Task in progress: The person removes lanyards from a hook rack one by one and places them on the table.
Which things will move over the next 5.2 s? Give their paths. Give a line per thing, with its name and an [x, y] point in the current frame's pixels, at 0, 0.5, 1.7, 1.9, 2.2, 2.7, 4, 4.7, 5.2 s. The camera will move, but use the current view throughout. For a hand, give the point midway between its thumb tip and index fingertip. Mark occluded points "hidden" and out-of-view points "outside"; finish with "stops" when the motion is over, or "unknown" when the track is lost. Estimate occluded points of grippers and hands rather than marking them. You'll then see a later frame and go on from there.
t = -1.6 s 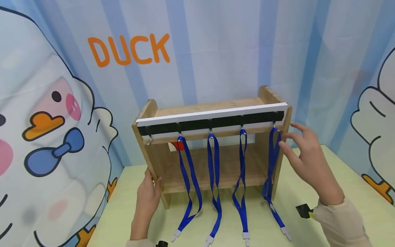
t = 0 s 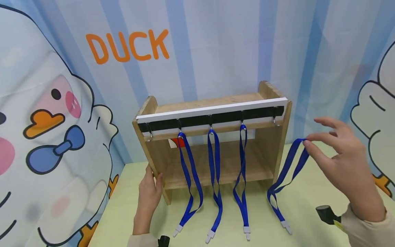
blue lanyard with white clip: [285, 180] [296, 189] [287, 208] [286, 209] [281, 212] [281, 213] [280, 217] stops
right hand: [297, 142] [308, 157] [288, 181] [283, 182] [277, 183] [272, 184] [277, 186] [271, 176] [258, 161]

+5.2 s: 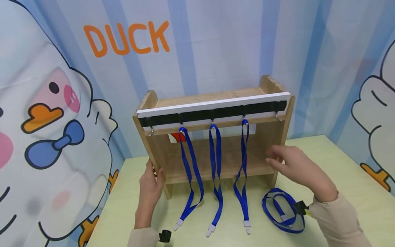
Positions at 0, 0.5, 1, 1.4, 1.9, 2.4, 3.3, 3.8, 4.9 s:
blue lanyard with white clip: [242, 174] [242, 174] [242, 174] [245, 175] [250, 183] [253, 194] [252, 206] [248, 207] [247, 211]
right hand: [259, 157] [252, 136] [243, 125] [246, 126] [254, 140] [261, 156] [251, 175] [245, 173] [239, 179]

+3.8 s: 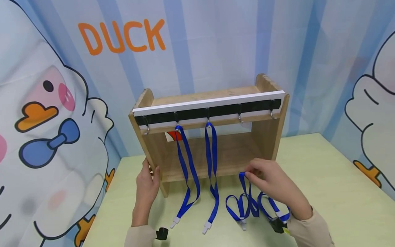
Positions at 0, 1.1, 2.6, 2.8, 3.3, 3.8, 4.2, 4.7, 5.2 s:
blue lanyard with white clip: [243, 204] [242, 208] [238, 210] stops
right hand: [240, 170] [235, 177] [232, 178] [228, 176] [213, 159] [210, 139] [210, 129] [208, 126] [210, 131]

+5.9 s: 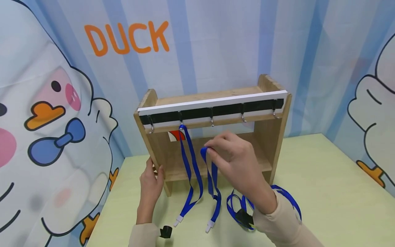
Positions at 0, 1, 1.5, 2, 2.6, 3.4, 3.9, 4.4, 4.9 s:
blue lanyard with white clip: [213, 187] [207, 208] [205, 209] [210, 209] [208, 213] [210, 217] [204, 217] stops
right hand: [205, 148] [199, 186] [197, 187] [205, 183] [203, 184] [207, 189] [208, 186] [198, 168] [192, 154]

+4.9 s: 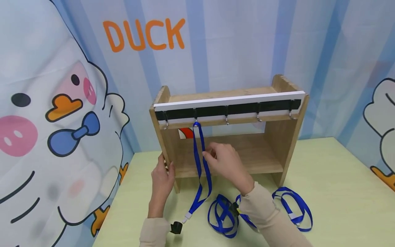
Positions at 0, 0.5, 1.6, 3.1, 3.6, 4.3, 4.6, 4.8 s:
blue lanyard with white clip: [202, 172] [202, 172] [202, 174] [178, 194] [167, 198] [184, 208] [188, 205] [191, 205]
right hand: [203, 152] [199, 139] [195, 130] [165, 171] [156, 177] [172, 177] [182, 177] [187, 178]

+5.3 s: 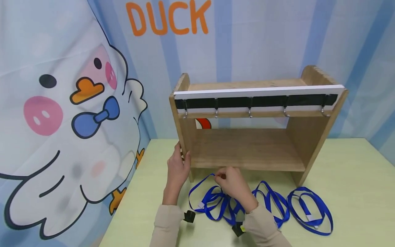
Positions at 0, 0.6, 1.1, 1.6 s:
right hand: [213, 174] [217, 177] [218, 175] [228, 168]

